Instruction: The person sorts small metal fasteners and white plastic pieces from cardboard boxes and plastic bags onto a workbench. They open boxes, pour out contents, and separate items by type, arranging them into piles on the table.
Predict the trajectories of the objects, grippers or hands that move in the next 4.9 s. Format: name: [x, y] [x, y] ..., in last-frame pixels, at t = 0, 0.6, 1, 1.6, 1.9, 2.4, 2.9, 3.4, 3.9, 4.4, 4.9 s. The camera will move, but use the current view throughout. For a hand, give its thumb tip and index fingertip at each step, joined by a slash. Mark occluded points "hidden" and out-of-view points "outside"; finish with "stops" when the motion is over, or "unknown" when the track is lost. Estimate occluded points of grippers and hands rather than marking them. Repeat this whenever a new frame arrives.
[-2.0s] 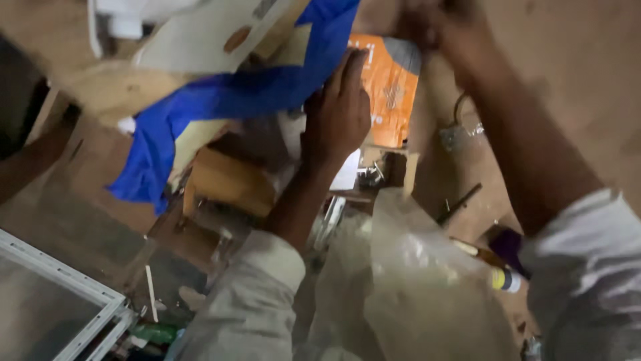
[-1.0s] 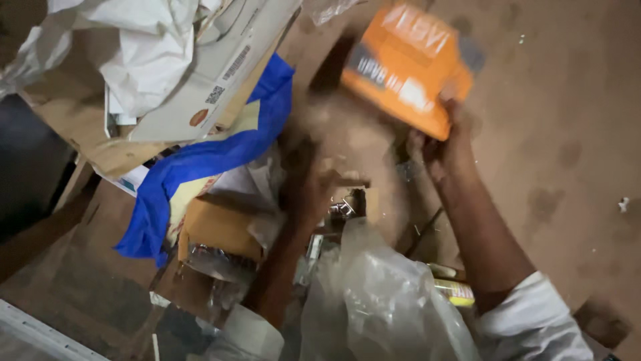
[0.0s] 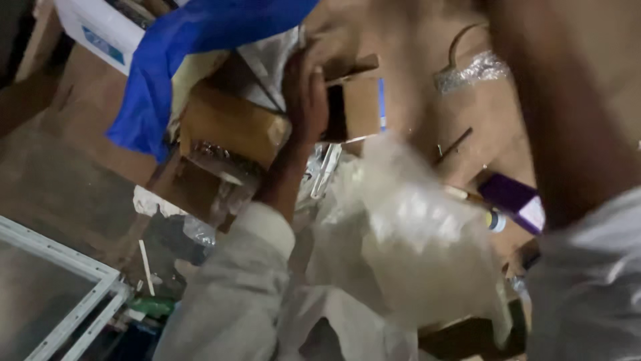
tan box of silver and red metal clips: [230, 138] [230, 138] [230, 138] [230, 138] [230, 138] [230, 138] [230, 138] [222, 111] [244, 171] [393, 356] outside
left hand: [341, 69]/[343, 47] [373, 91]/[359, 47] [379, 139]/[373, 108] [311, 187]/[304, 159] [298, 203]/[283, 175] [249, 137]/[225, 115] [232, 129]/[192, 109] [210, 124]/[214, 109] [212, 183]/[206, 155] [321, 342]/[323, 320] outside/[473, 333]

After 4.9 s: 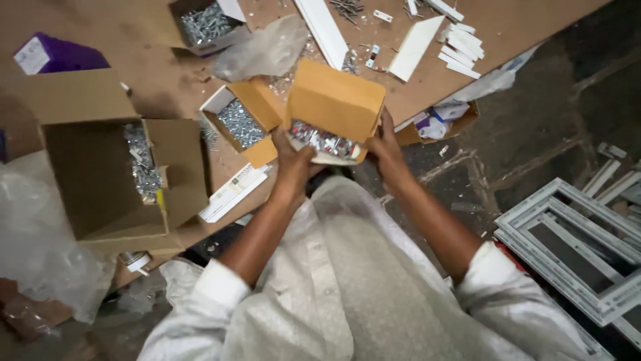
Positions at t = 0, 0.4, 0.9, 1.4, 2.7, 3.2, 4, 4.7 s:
tan box of silver and red metal clips: [333, 110] [353, 97] [335, 107] [335, 107] [335, 107] [340, 103] [329, 104] [340, 95]
small translucent plastic bag: [262, 50] [262, 50] [262, 50] [289, 29] outside stops
long white plastic profile: [322, 30] [322, 30] [314, 6] hidden [343, 24] stops
left hand: [312, 153]/[288, 123] [334, 133]/[326, 115] [261, 213]/[252, 197] [273, 149]/[273, 131] [364, 72]/[358, 69] [328, 131]/[321, 127] [321, 123]/[310, 124] [325, 130]/[306, 131]
right hand: [363, 140]/[377, 103] [379, 123]/[386, 102] [326, 34]/[321, 13] outside [529, 25]/[529, 23] [389, 110]/[376, 90] [350, 133]/[330, 100] [372, 56]/[369, 38]

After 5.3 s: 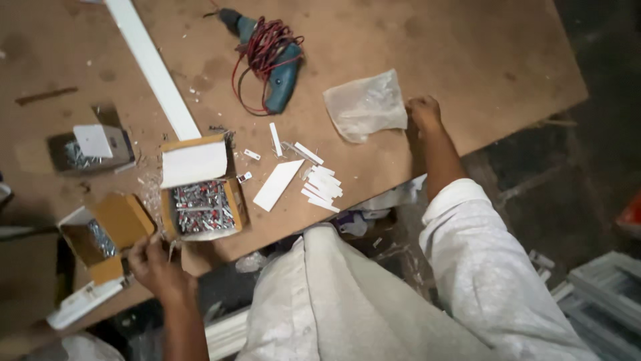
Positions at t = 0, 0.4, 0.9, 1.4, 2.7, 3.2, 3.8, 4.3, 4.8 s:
small translucent plastic bag: [367, 105] [361, 105] [360, 89] [383, 82] hidden hidden hidden hidden hidden
handful of small metal clips: hidden hidden hidden hidden hidden [397, 104] [390, 116] [369, 118] [373, 113]
left hand: [156, 239]/[151, 240] [191, 258]/[185, 256] [202, 259]/[197, 258] [217, 251]/[212, 249] [150, 214]/[119, 210] [164, 297]/[150, 294] [190, 288]/[177, 284] [175, 234]/[157, 228] [189, 261]/[182, 256]
right hand: [407, 94]/[405, 100] [386, 85]/[386, 88] [395, 54]/[393, 58] [426, 40]/[428, 46] [370, 98]/[369, 92] [391, 92]/[388, 96] [389, 105]/[387, 104] [365, 120]/[369, 114] [373, 103]/[381, 102]

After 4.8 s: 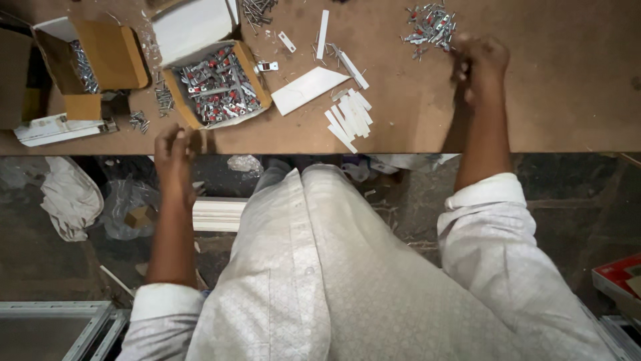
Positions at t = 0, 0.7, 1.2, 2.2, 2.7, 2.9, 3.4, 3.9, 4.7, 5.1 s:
handful of small metal clips: [453, 55] [466, 48] [465, 47] hidden hidden hidden hidden hidden hidden hidden
left hand: [183, 133]/[177, 125] [188, 161]/[184, 154] [195, 166]/[190, 159] [181, 148]/[173, 139] [195, 160]/[188, 151] [202, 163]/[193, 153] [207, 167]/[198, 159] stops
right hand: [461, 40]/[471, 45] [464, 22]/[467, 27] [464, 27]/[464, 33] [355, 60]/[355, 62] [442, 28]/[440, 17] [461, 4]/[460, 3] [436, 8]/[438, 3] [409, 10]/[425, 16] outside outside

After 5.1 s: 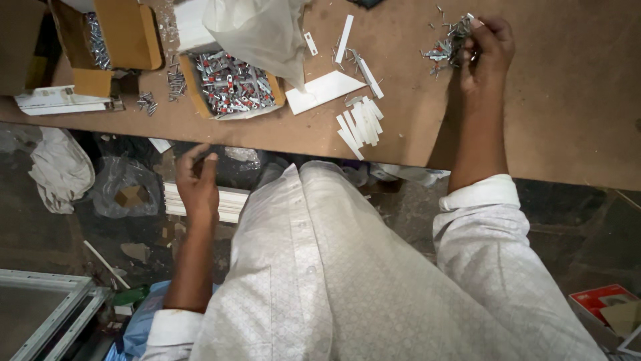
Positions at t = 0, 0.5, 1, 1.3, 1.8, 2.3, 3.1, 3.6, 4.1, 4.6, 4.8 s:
left hand: [214, 157]/[206, 148] [220, 158]/[214, 148] [225, 161]/[220, 151] [223, 163]/[218, 155] [225, 160]/[219, 151] [223, 167]/[218, 157] [210, 151]/[205, 142] [202, 159]/[197, 150] [221, 159]/[217, 151] stops
right hand: [473, 16]/[484, 12] [494, 17]/[490, 18] [436, 45]/[439, 39] [492, 25]/[479, 38] [431, 55]/[439, 45] [479, 32]/[466, 34] [243, 66]/[242, 67] [448, 76]/[444, 62] [439, 70]/[445, 66] [457, 57]/[462, 65] [449, 57]/[456, 53]

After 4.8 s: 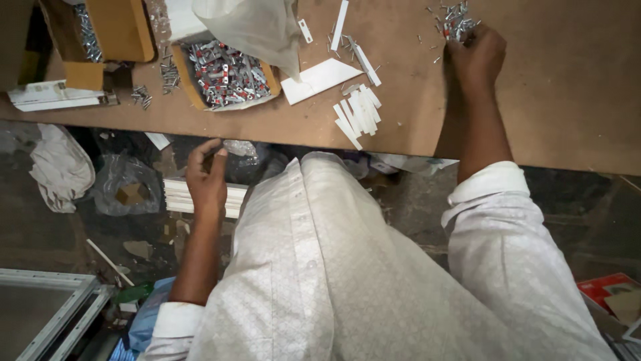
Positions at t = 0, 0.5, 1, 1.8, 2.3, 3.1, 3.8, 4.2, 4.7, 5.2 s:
small translucent plastic bag: [250, 26] [250, 26] [250, 26] [250, 26] [250, 26] [255, 7] outside [160, 81] [97, 89] outside
handful of small metal clips: [477, 49] [472, 56] [467, 63] [458, 51] [453, 42] hidden hidden hidden hidden hidden
left hand: [224, 153]/[216, 144] [225, 157]/[220, 148] [246, 148]/[241, 138] [249, 139]/[244, 129] [239, 146]/[236, 138] [211, 127]/[206, 115] [192, 112]/[189, 98] [196, 103]/[166, 73] [161, 103]/[127, 69] [61, 114]/[45, 100]
right hand: [454, 42]/[461, 38] [457, 42]/[460, 37] [482, 33]/[478, 40] [456, 20]/[463, 24] [474, 22]/[459, 27] [290, 54]/[308, 5] outside [243, 81]/[230, 65] [145, 70]/[141, 54] [101, 116]/[82, 93]

